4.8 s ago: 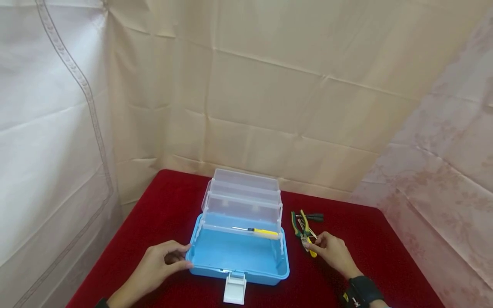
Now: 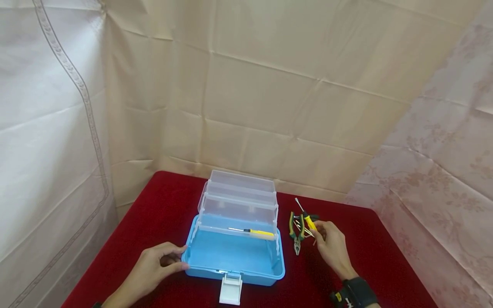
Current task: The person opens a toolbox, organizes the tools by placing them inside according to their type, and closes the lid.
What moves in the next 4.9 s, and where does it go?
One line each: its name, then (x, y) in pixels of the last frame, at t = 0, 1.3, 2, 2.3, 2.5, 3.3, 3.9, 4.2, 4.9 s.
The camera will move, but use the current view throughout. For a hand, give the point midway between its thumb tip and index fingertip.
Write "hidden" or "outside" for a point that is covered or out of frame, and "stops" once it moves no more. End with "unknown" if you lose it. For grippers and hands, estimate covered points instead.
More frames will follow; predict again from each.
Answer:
yellow-handled flathead screwdriver: (307, 218) (297, 216) (291, 215) (288, 214) (287, 214) (280, 216) (271, 218) (264, 218) (253, 225)
right hand: (313, 228) (303, 225) (299, 222) (296, 222) (295, 222) (289, 223) (281, 225) (275, 224) (265, 227)

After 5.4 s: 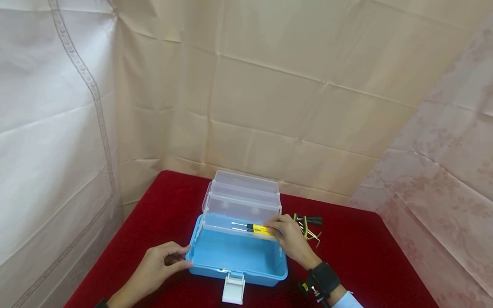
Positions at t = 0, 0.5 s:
right hand: (267, 227) (301, 226)

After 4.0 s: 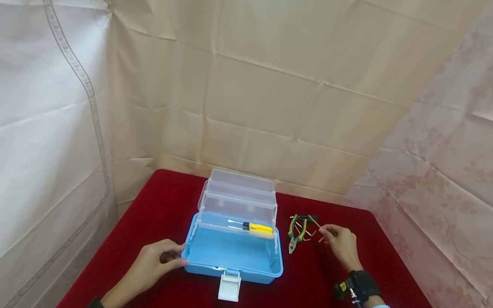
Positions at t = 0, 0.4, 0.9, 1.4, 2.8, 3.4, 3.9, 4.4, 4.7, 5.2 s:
long metal hex key: (318, 225) (311, 218) (305, 216) (301, 212) (289, 203) (281, 201) (273, 198) (269, 196) (267, 195) (261, 196)
right hand: (321, 229) (316, 224) (310, 221) (306, 217) (295, 209) (286, 204) (280, 202) (277, 199) (273, 198) (266, 198)

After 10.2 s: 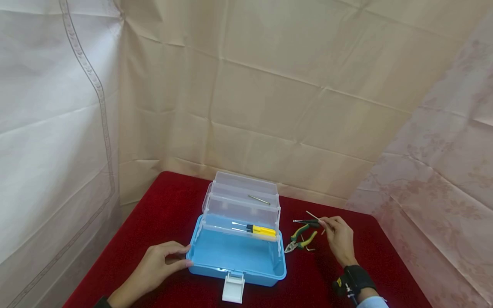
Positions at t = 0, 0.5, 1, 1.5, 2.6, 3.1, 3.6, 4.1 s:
metal hex key: (316, 217) (310, 220) (308, 218) (305, 213) (294, 204) (288, 201) (278, 198) (271, 198)
right hand: (321, 221) (316, 222) (314, 220) (310, 216) (299, 207) (293, 205) (285, 201) (277, 201)

